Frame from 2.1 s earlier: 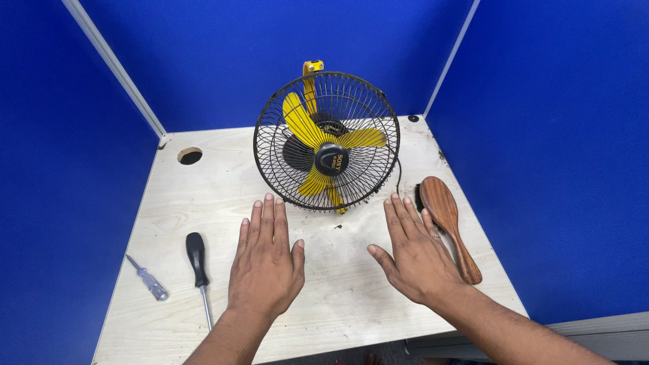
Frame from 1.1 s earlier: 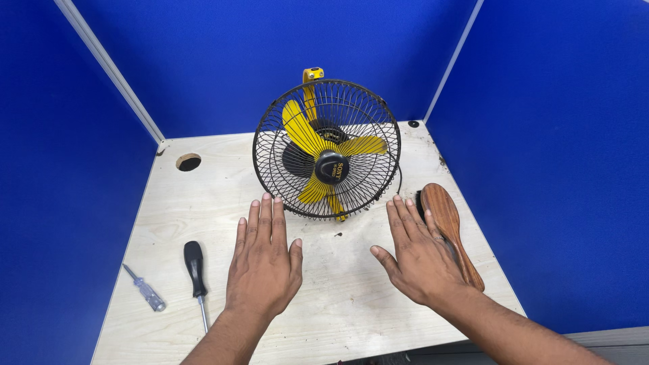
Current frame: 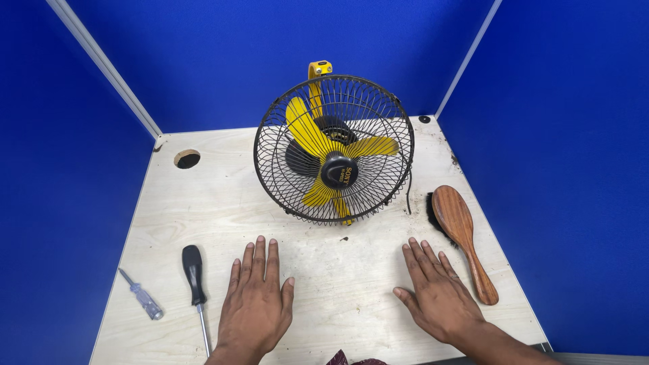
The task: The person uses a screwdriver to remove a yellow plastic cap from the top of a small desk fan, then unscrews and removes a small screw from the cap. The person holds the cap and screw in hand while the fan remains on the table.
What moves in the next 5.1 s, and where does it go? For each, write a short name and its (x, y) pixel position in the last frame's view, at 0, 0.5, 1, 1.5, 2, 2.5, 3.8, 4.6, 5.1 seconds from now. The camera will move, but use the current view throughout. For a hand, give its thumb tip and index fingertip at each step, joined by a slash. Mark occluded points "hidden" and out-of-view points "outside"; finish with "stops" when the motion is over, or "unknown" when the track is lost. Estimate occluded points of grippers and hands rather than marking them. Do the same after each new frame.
black and yellow desk fan: (334, 150) (334, 150) (334, 150) (334, 150) (334, 150) (334, 150) (334, 150) (338, 149) (340, 178)
left hand: (289, 280)/(268, 245) (289, 296)/(269, 259) (303, 329)/(280, 292) outside/(223, 363) outside outside/(183, 357) (301, 162)/(254, 131) (329, 166)/(253, 135) (333, 194)/(249, 166)
right hand: (397, 288)/(408, 247) (410, 316)/(419, 277) (420, 339)/(428, 295) outside/(451, 337) outside outside (400, 178)/(432, 124) (389, 172)/(408, 142) (396, 203)/(413, 169)

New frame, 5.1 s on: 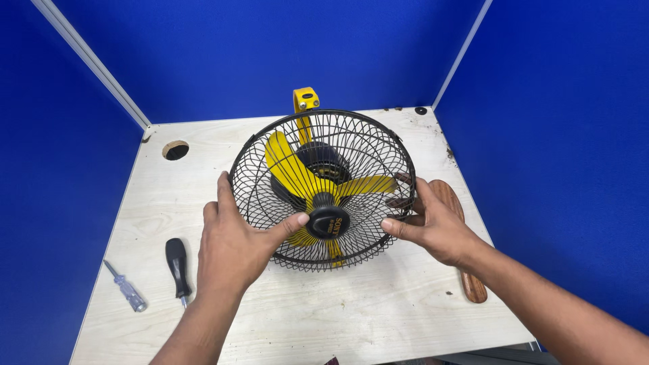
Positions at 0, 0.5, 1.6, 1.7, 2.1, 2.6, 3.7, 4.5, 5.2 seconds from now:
black and yellow desk fan: (322, 191) (322, 203) (323, 205) (324, 204) (323, 204) (322, 205) (338, 227) stops
black-handled screwdriver: (182, 292) (182, 292) (182, 292) (182, 292) (182, 292) (182, 292) (224, 270) (287, 275) (426, 227)
left hand: (310, 217)/(220, 180) (309, 231)/(216, 197) (303, 234)/(223, 199) (299, 226)/(226, 180) (314, 196)/(255, 140) (140, 242)/(107, 239) (196, 321)/(191, 326) (199, 253)/(188, 277) (332, 165)/(305, 110)
right hand: (380, 223)/(403, 181) (380, 234)/(402, 186) (378, 235)/(406, 192) (378, 236)/(406, 192) (376, 234)/(408, 189) (382, 258)/(410, 212) outside/(307, 314) (249, 354)/(259, 347) (432, 295)/(436, 254)

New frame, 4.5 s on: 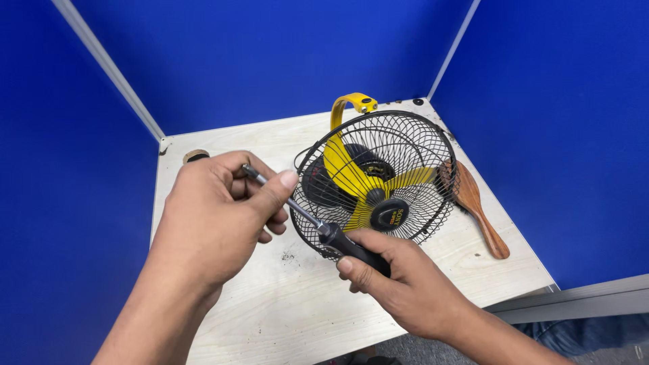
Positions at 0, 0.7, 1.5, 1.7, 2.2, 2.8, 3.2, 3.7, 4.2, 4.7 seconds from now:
black-handled screwdriver: (330, 234) (460, 168) (452, 153) (450, 154) (451, 145) (454, 133) (450, 132) (450, 127) stops
left hand: (301, 172)/(289, 198) (377, 112)/(347, 71) (414, 128)/(387, 88) (414, 126)/(387, 86) (413, 127)/(389, 84) (416, 127)/(387, 88) stops
right hand: (339, 263)/(339, 266) (478, 199)/(473, 174) (471, 178)/(469, 158) (467, 177)/(467, 160) (478, 164)/(477, 138) (495, 144)/(508, 124) (510, 131)/(535, 109) (500, 141)/(520, 117) (500, 162)/(506, 132) (505, 132)/(513, 123)

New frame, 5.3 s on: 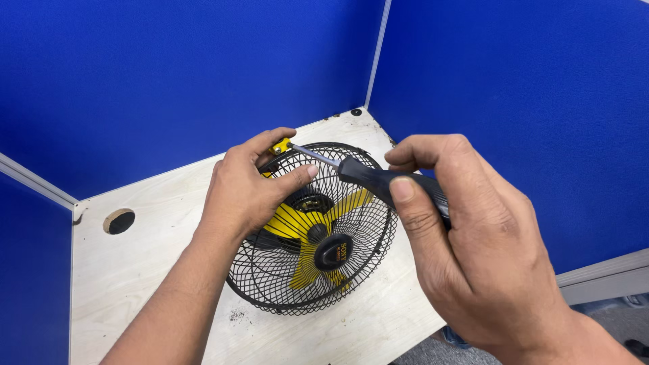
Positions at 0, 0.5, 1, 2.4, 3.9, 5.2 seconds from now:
right hand: (399, 183)/(400, 157) (411, 189)/(422, 153) (392, 183)/(398, 147) (390, 222)/(398, 179) (402, 192)/(425, 153) (414, 191)/(445, 141)

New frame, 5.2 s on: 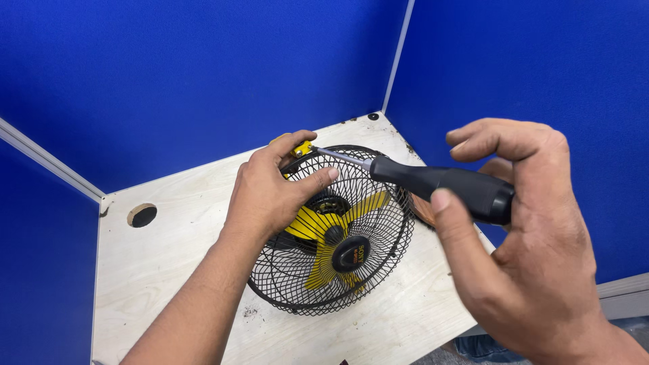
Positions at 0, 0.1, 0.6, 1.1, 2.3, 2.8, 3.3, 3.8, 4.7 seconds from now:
black and yellow desk fan: (329, 228) (329, 229) (329, 229) (329, 232) (316, 233) stops
black-handled screwdriver: (382, 168) (385, 169) (389, 173) (394, 176) (383, 173) (396, 158) (386, 168) (350, 211) (265, 258)
small yellow plastic cap: (303, 150) (303, 150) (303, 150) (300, 156) hidden hidden hidden (181, 269) (148, 286)
left hand: (342, 177)/(313, 139) (342, 177)/(313, 140) (338, 171)/(314, 132) (304, 161)/(311, 149) (301, 156)/(297, 150) (286, 135)/(278, 129) (199, 196)/(181, 197) (168, 252)/(170, 258) (139, 284)/(162, 261)
right hand: (439, 196)/(473, 147) (427, 198)/(467, 154) (450, 185)/(476, 149) (460, 186)/(487, 152) (441, 195)/(460, 159) (504, 176)/(504, 154) (499, 169)/(505, 145) (448, 192)/(440, 179) (342, 227)/(335, 215)

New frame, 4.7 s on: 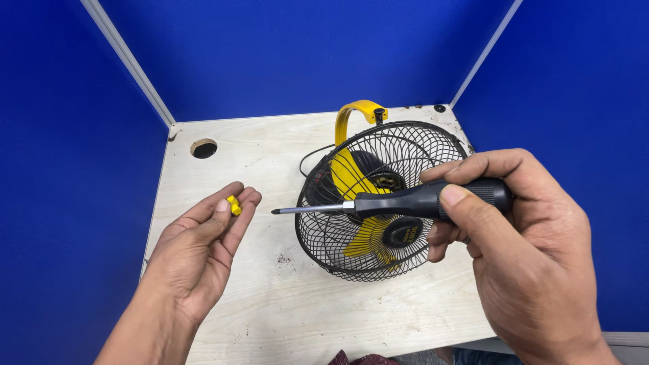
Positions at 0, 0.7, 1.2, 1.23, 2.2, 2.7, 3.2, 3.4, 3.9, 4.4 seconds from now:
black and yellow desk fan: (379, 199) (379, 199) (379, 199) (379, 199) (379, 199) (379, 199) (393, 180) (397, 177) (396, 165) (411, 144)
black-handled screwdriver: (365, 205) (384, 252) (404, 263) (403, 265) (431, 295) (462, 284) (516, 291) (551, 287) (574, 265) (545, 218)
small yellow plastic cap: (234, 206) (237, 233) (237, 237) (237, 238) (215, 244) (216, 234) (216, 224) stops
left hand: (225, 203)/(243, 189) (233, 230)/(235, 228) (232, 234)/(236, 232) (232, 234)/(236, 232) (211, 249)/(214, 242) (248, 234)/(247, 213) (378, 290)/(357, 264) (405, 284)/(372, 253) (420, 262)/(414, 241) (408, 240)/(419, 232)
right hand: (459, 192)/(452, 179) (464, 249)/(462, 236) (484, 272)/(495, 248) (482, 274)/(494, 249) (511, 316)/(524, 290) (561, 297)/(559, 278) (603, 286)/(601, 272) (637, 280)/(634, 266) outside (635, 207)/(632, 194)

